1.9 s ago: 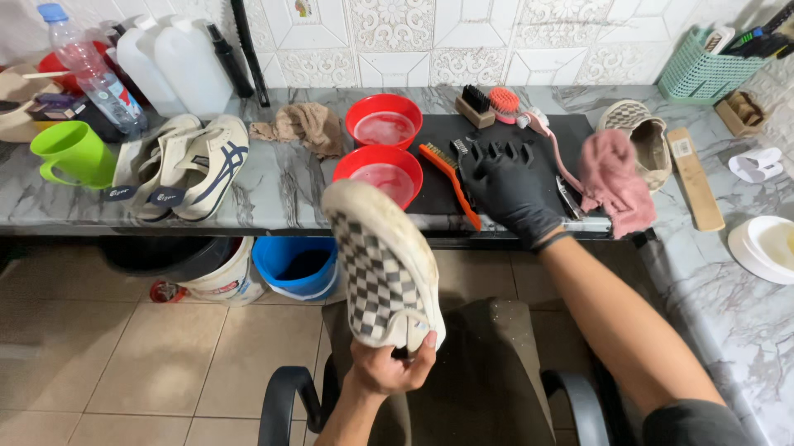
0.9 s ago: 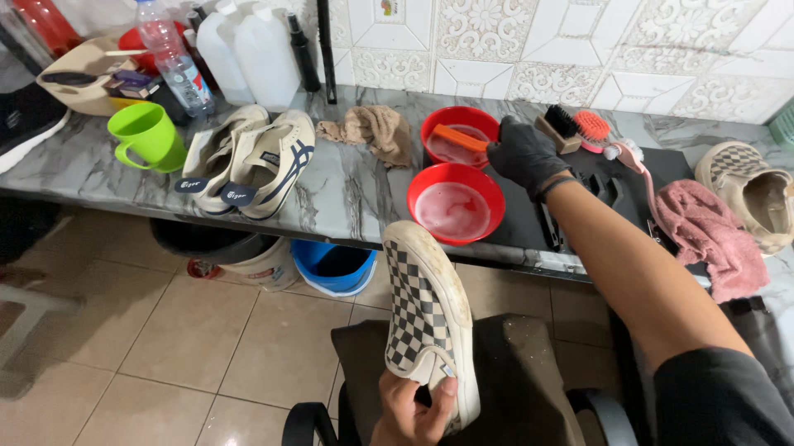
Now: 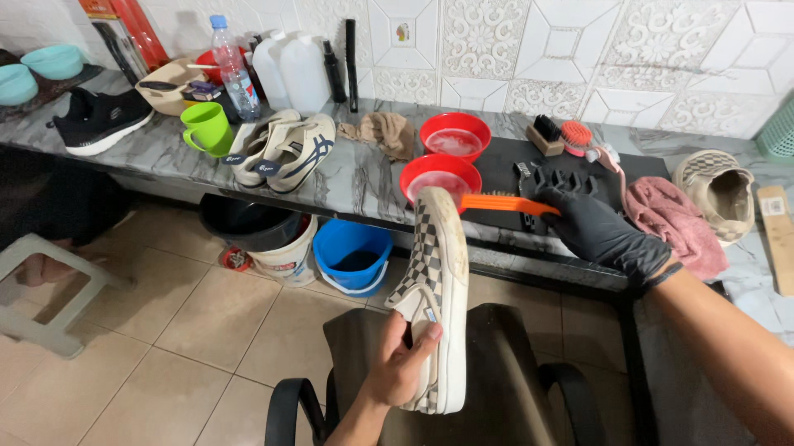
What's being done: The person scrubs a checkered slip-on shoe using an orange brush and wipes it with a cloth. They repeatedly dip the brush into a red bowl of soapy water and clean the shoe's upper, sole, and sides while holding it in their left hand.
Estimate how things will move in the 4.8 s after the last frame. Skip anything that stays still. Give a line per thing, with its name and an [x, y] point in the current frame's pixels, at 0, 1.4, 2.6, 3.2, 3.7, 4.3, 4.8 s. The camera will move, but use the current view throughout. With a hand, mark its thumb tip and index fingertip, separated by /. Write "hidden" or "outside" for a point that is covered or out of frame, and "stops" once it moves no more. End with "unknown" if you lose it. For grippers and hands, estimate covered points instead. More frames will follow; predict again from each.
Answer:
checkered slip-on shoe: [434, 297] [466, 298] [466, 305] [459, 290] [463, 291] [470, 299] [438, 279]
orange long-handled brush: [533, 207] [543, 248] [545, 250] [517, 289] [514, 301] [540, 280] [557, 191]
left hand: [435, 325]/[434, 289] [478, 324]/[481, 330] [452, 296]/[454, 320] [448, 285]/[449, 314] [445, 289]/[443, 318] [461, 293]/[455, 322] [446, 303]/[446, 281]
right hand: [544, 213]/[532, 200] [511, 220]/[548, 234] [513, 254]/[531, 250] [490, 276]/[516, 286] [497, 278]/[520, 289] [525, 254]/[553, 272] [561, 167]/[568, 185]

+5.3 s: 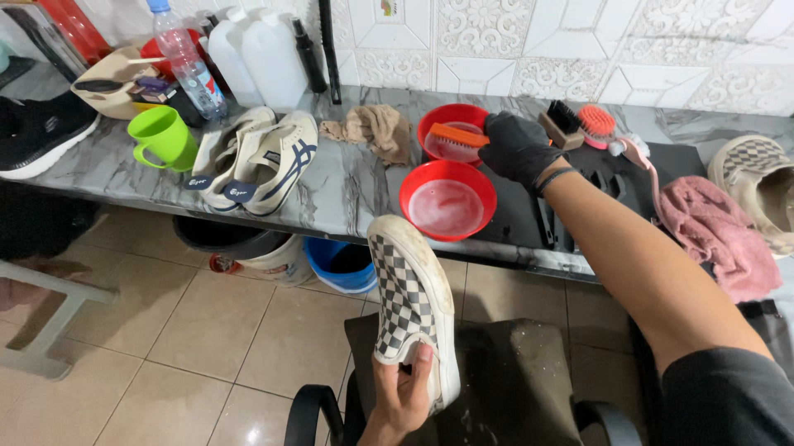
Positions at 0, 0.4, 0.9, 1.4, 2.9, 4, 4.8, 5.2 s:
checkered slip-on shoe: [414, 315] [409, 304] [448, 340] [499, 368] [491, 357] [490, 365] [463, 351] [494, 338]
orange long-handled brush: [484, 142] [492, 155] [518, 196] [635, 229] [585, 279] [581, 308] [540, 219] [540, 219]
left hand: [427, 355]/[402, 332] [418, 346]/[404, 317] [448, 366]/[449, 371] [505, 395]/[506, 390] [506, 377]/[503, 386] [495, 363]/[485, 377] [472, 352]/[473, 348] [504, 351]/[507, 344]
right hand: [485, 150]/[491, 137] [494, 168]/[495, 148] [529, 207]/[520, 183] [599, 215]/[628, 229] [559, 260]/[584, 272] [557, 280]/[585, 295] [590, 183]/[601, 168] [728, 208]/[726, 220]

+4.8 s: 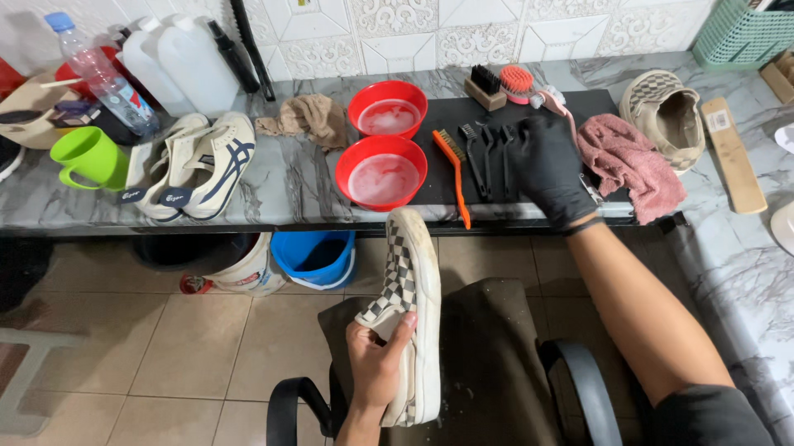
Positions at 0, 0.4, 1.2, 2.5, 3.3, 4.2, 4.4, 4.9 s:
checkered slip-on shoe: [407, 315] [426, 294] [378, 272] [409, 281] [409, 292] [417, 330] [431, 325] [431, 306]
orange long-handled brush: [455, 173] [455, 173] [455, 173] [478, 153] [420, 121] [493, 161] [533, 143] [520, 156]
pink cloth: [630, 164] [629, 167] [436, 355] [620, 129] stops
left hand: [414, 314]/[417, 310] [435, 303]/[439, 297] [381, 287]/[381, 268] [420, 322]/[399, 290] [436, 334]/[400, 301] [424, 371]/[427, 322] [443, 368]/[438, 325] [447, 354]/[442, 342]
right hand: [513, 144]/[521, 128] [635, 145]/[639, 158] [436, 375]/[435, 354] [466, 157]/[488, 160] [418, 121]/[430, 112] [500, 168]/[492, 162] [525, 151]/[534, 153] [490, 159]/[515, 167]

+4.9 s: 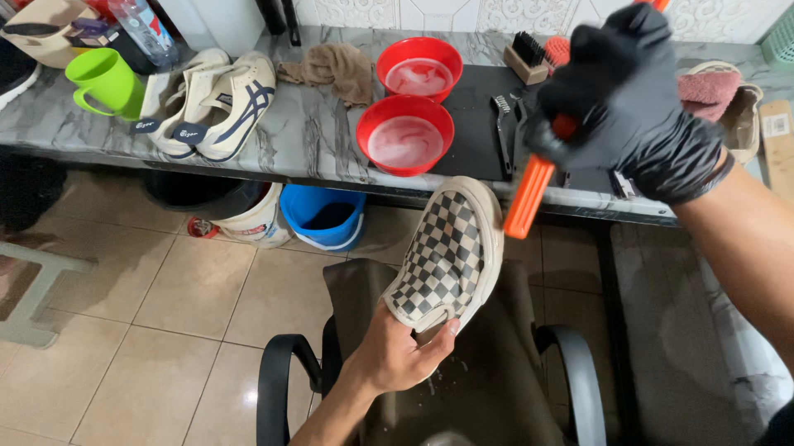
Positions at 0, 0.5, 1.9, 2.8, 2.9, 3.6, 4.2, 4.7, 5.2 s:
checkered slip-on shoe: [444, 273] [448, 285] [440, 295] [443, 287] [445, 291] [435, 295] [425, 280] stops
orange long-handled brush: [564, 126] [551, 160] [517, 206] [522, 185] [527, 180] [488, 234] [504, 223] [499, 129] [489, 141]
pink cloth: [707, 92] [707, 92] [707, 92] [707, 92] [707, 92] [707, 92] [707, 92] [707, 92] [662, 119]
left hand: [454, 322]/[450, 310] [452, 326]/[453, 322] [438, 306]/[426, 320] [444, 301]/[443, 310] [445, 303]/[445, 311] [438, 305]/[437, 317] [427, 291]/[418, 306] [420, 288]/[416, 301] [423, 289]/[428, 288]
right hand: [533, 124]/[558, 137] [527, 150]/[552, 167] [513, 179]/[532, 195] [506, 175]/[526, 190] [518, 154]/[540, 176] [488, 190]/[514, 209] [502, 195]/[520, 210] [494, 145]/[500, 121] [661, 130]/[720, 87]

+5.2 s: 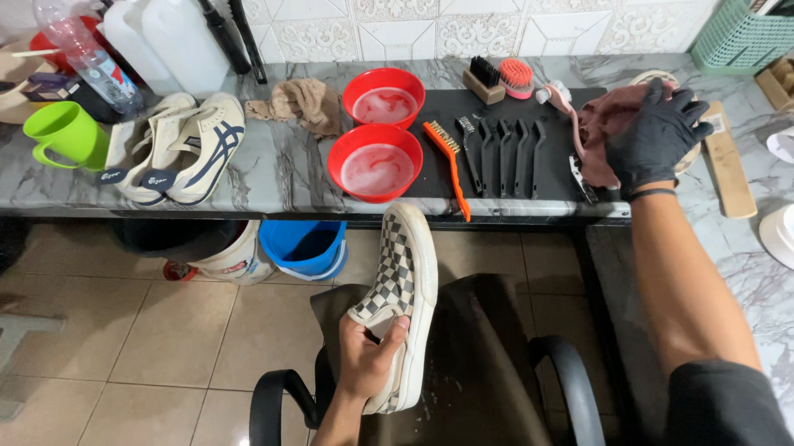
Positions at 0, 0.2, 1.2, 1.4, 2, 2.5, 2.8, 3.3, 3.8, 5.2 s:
checkered slip-on shoe: [399, 307] [410, 304] [417, 300] [429, 308] [395, 309] [407, 284] [397, 292] [378, 299] [339, 312] [416, 326]
orange long-handled brush: [450, 166] [450, 166] [450, 166] [450, 166] [450, 166] [450, 166] [455, 153] [427, 83] [397, 78] [532, 304]
pink cloth: [610, 128] [608, 135] [510, 254] [462, 211] [542, 227] [594, 115] stops
left hand: [404, 316]/[408, 314] [416, 314]/[422, 309] [443, 333]/[439, 335] [444, 337]/[436, 354] [390, 335]/[377, 356] [437, 328]/[423, 300] [408, 328]/[408, 293] [392, 307]/[389, 290] [365, 302]/[346, 325] [449, 348]/[446, 335]
right hand: [612, 136]/[657, 94] [649, 118]/[652, 107] [468, 273]/[474, 253] [469, 226]/[469, 211] [574, 236]/[586, 228] [489, 148]/[497, 138] [458, 161]/[472, 165] [449, 98]/[461, 91] [423, 104]/[433, 88] [504, 229]/[534, 243]

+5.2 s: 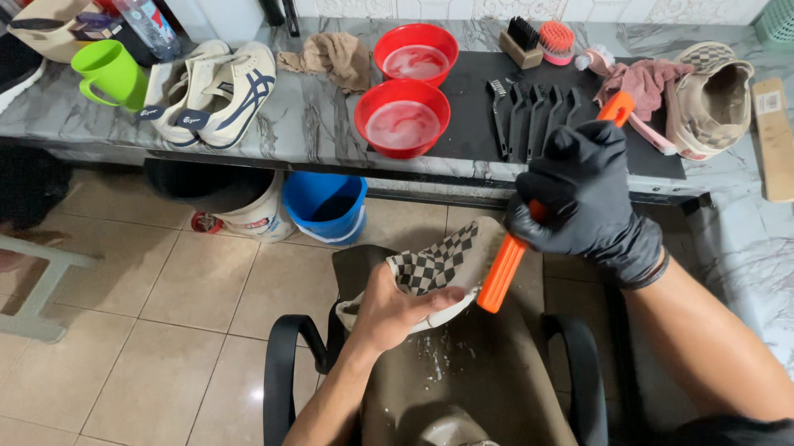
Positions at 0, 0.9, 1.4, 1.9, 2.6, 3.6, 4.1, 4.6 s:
checkered slip-on shoe: [428, 275] [437, 280] [436, 280] [436, 274] [422, 273] [414, 271] [406, 265] [394, 258]
orange long-handled brush: [543, 206] [531, 237] [532, 214] [549, 188] [566, 194] [547, 227] [563, 152] [469, 53]
left hand: [458, 297]/[456, 288] [460, 275]/[445, 292] [467, 267]/[442, 287] [460, 270]/[435, 287] [483, 290]/[448, 310] [477, 294]/[430, 287] [462, 286]/[416, 271] [422, 268]/[411, 243]
right hand: [526, 184]/[555, 200] [551, 180]/[566, 187] [529, 193]/[544, 202] [528, 178]/[544, 192] [552, 172]/[572, 183] [530, 207]/[557, 214] [560, 130]/[568, 152] [486, 81]/[491, 60]

